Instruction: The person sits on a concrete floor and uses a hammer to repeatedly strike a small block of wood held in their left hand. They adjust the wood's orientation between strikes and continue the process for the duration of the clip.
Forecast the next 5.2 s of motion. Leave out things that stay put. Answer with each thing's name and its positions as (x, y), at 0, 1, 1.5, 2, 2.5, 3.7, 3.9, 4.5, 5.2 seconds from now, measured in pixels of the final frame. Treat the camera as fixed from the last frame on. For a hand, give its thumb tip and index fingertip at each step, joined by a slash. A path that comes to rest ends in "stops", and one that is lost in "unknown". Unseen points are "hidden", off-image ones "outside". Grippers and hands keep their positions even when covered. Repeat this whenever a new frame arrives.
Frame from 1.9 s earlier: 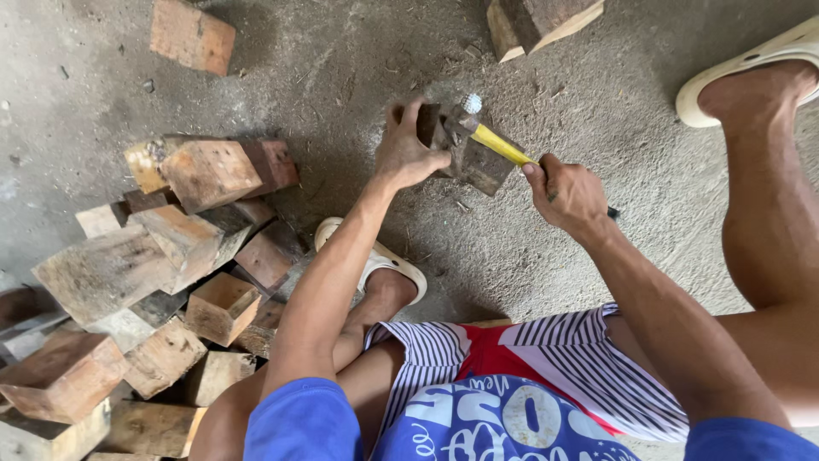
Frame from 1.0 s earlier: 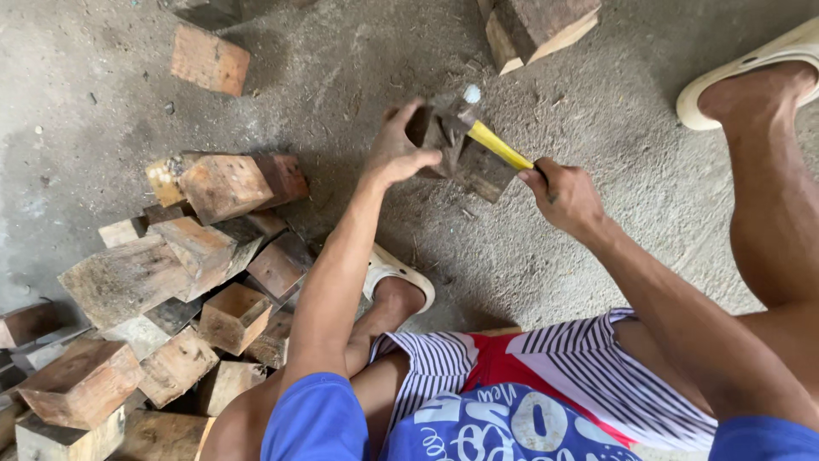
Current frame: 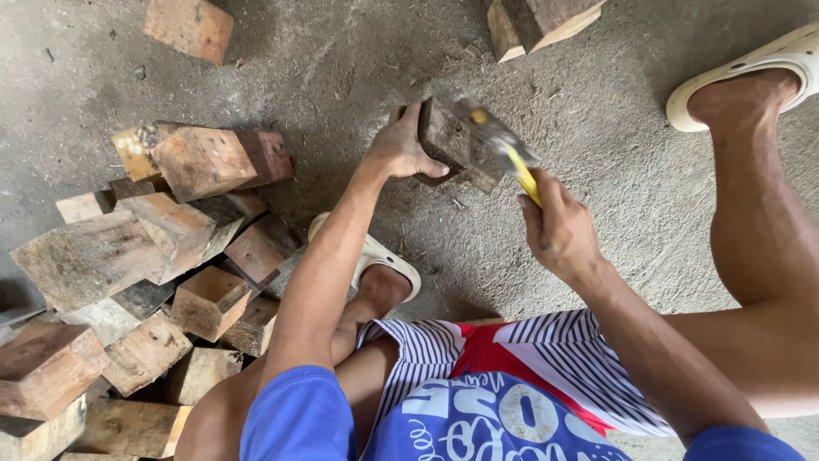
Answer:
yellow-handled claw hammer: (520, 169) (550, 205) (559, 189) (506, 164) (542, 165) (610, 109) (482, 119) (451, 76) (417, 10)
small dark brown wood block: (442, 136) (427, 110) (395, 90) (397, 81) (405, 95) (431, 95) (425, 102) (439, 91) (442, 87)
weathered gray-tan wood block: (488, 164) (488, 164) (488, 164) (448, 101) (436, 68) stops
left hand: (447, 178)/(422, 100) (444, 157)/(401, 72) (426, 124)/(352, 83) (422, 113)/(356, 79) (439, 129)/(361, 85) (459, 135)/(393, 85) (452, 129)/(428, 90) (464, 131)/(399, 83) (469, 130)/(400, 78)
right hand: (527, 195)/(532, 178) (558, 237)/(559, 237) (568, 221)/(571, 216) (505, 172)/(502, 181) (529, 178)/(532, 184) (534, 157)/(534, 135) (488, 149)/(498, 150) (470, 106)/(487, 88) (447, 39)/(476, 25)

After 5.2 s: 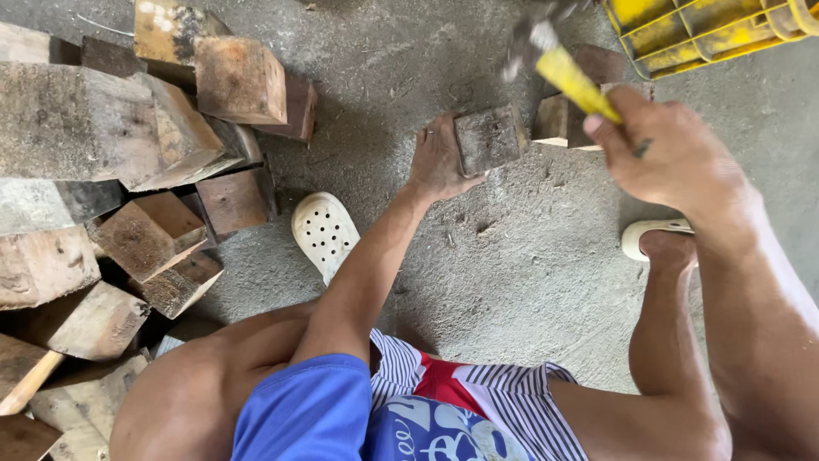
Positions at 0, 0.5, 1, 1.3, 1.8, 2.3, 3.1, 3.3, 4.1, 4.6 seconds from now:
yellow-handled claw hammer: (578, 87) (569, 159) (592, 162) (690, 123) (720, 240) (679, 154) (778, 268) (677, 265) (527, 257) (522, 260)
small dark brown wood block: (486, 140) (490, 139) (490, 137) (492, 138) (498, 137) (499, 138) (502, 138) (500, 136) (436, 140) (439, 119)
left hand: (485, 184)/(459, 112) (487, 186)/(462, 114) (483, 186)/(459, 111) (486, 185)/(459, 113) (495, 183)/(467, 108) (493, 188)/(472, 112) (495, 187)/(471, 108) (490, 187)/(469, 108) (394, 138)/(429, 161) (422, 165)/(423, 92)
right hand: (593, 122)/(611, 126) (571, 187)/(576, 188) (589, 185)/(593, 190) (636, 162)/(650, 151) (671, 208)/(666, 207) (625, 200)/(636, 199) (698, 240)/(737, 234) (573, 228)/(598, 221) (510, 270)/(521, 265) (512, 272)/(508, 268)

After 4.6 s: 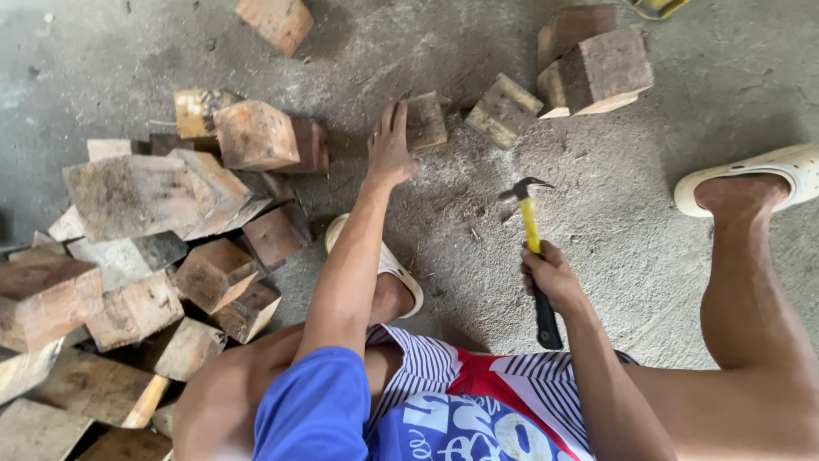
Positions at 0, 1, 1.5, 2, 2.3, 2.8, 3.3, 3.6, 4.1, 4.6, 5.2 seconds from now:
yellow-handled claw hammer: (532, 237) (539, 224) (526, 195) (521, 179) (531, 227) (512, 178) (529, 171) (519, 191) (510, 197) (520, 196) (452, 149)
small dark brown wood block: (424, 122) (427, 144) (450, 155) (460, 152) (458, 156) stops
left hand: (420, 167)/(402, 101) (443, 188)/(387, 147) (461, 183)/(421, 145) (465, 189)/(431, 144) (467, 191)/(428, 146) (467, 194)/(430, 149) (469, 190)/(432, 147) (470, 188)/(433, 145) (468, 188)/(432, 144) (466, 185)/(430, 144) (473, 183)/(433, 143)
right hand: (523, 251)/(521, 248) (524, 235)/(524, 233) (514, 219)/(516, 216) (516, 202)/(510, 204) (516, 228)/(509, 209) (507, 199)/(509, 207) (524, 203)/(518, 208) (516, 212)/(517, 226) (508, 218)/(508, 228) (517, 216)/(516, 225) (471, 171)/(496, 169)

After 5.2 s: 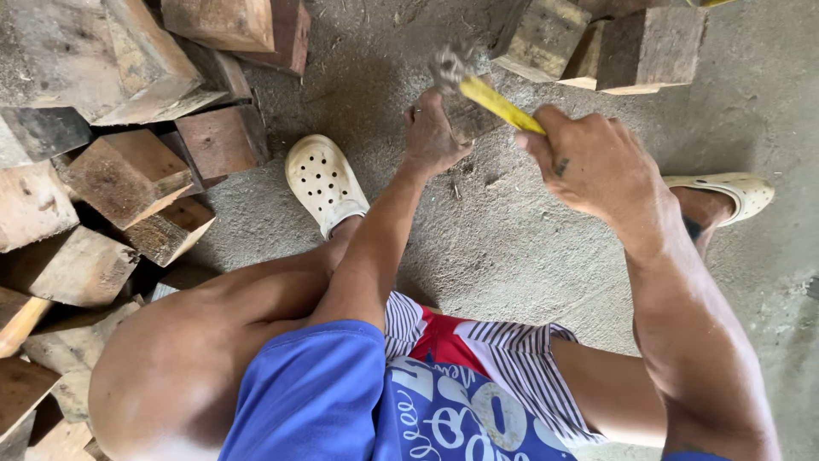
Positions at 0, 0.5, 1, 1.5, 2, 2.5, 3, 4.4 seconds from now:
yellow-handled claw hammer: (505, 109) (558, 59) (560, 181) (586, 236) (597, 227) (566, 184) (528, 146) (578, 245)
right hand: (525, 145)/(544, 148) (564, 106)/(573, 128) (549, 206)/(565, 192) (540, 224)/(535, 219) (553, 217)/(545, 222) (555, 195)/(550, 188) (540, 172)/(554, 181) (540, 217)/(536, 215)

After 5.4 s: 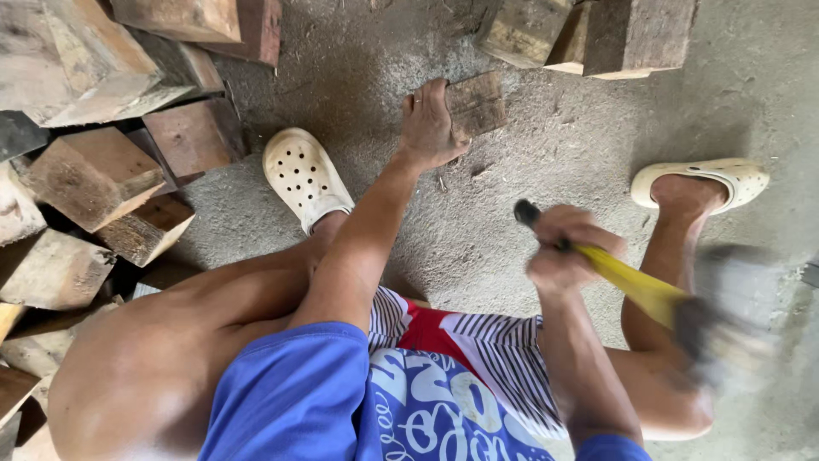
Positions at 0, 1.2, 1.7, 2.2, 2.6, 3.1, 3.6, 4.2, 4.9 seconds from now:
yellow-handled claw hammer: (627, 279) (506, 183) (536, 183) (493, 190) (500, 182) (500, 171) (497, 180) (493, 186) (490, 187)
small dark brown wood block: (475, 104) (478, 104) (469, 101) (447, 87) (431, 93) (421, 103) (438, 90) (429, 106) (471, 106)
left hand: (467, 148)/(446, 83) (472, 144)/(450, 81) (466, 147)/(441, 74) (446, 123)/(418, 58) (430, 136)/(447, 103) (411, 142)/(432, 117) (447, 115)/(433, 81) (414, 84)/(406, 69) (504, 142)/(468, 62)
right hand: (564, 245)/(561, 224) (499, 207)/(504, 201) (518, 202)/(516, 203) (482, 209)/(491, 209) (492, 195)/(486, 207) (488, 181)/(485, 186) (486, 187)/(481, 199) (482, 195)/(484, 206) (476, 197)/(481, 207)

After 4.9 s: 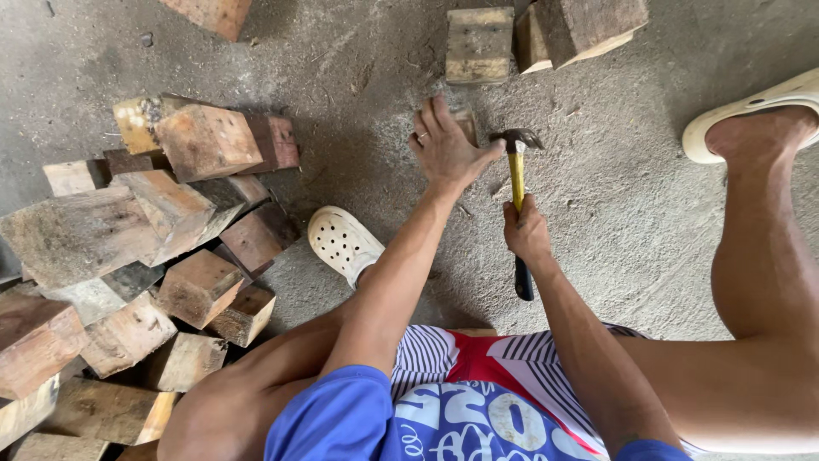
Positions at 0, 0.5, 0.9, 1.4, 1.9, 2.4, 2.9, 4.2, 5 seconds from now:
yellow-handled claw hammer: (518, 190) (512, 183) (488, 148) (494, 163) (509, 157) (533, 187) (539, 188) (509, 108) (530, 168)
small dark brown wood block: (456, 131) (401, 133) (417, 141) (418, 138) (417, 139) (404, 129) (402, 89) (434, 73) (419, 101)
left hand: (503, 147)/(436, 98) (408, 155)/(373, 105) (413, 176)/(402, 109) (411, 172)/(404, 104) (414, 171)/(406, 107) (410, 172)/(383, 94) (381, 84)/(370, 72) (417, 34)/(418, 51) (405, 100)/(391, 76)
right hand: (507, 204)/(517, 211) (504, 199)/(513, 203) (490, 171)/(494, 183) (493, 177)/(497, 189) (500, 179)/(502, 191) (525, 197)/(523, 201) (527, 199)/(527, 208) (520, 131)/(527, 127) (527, 190)/(533, 197)

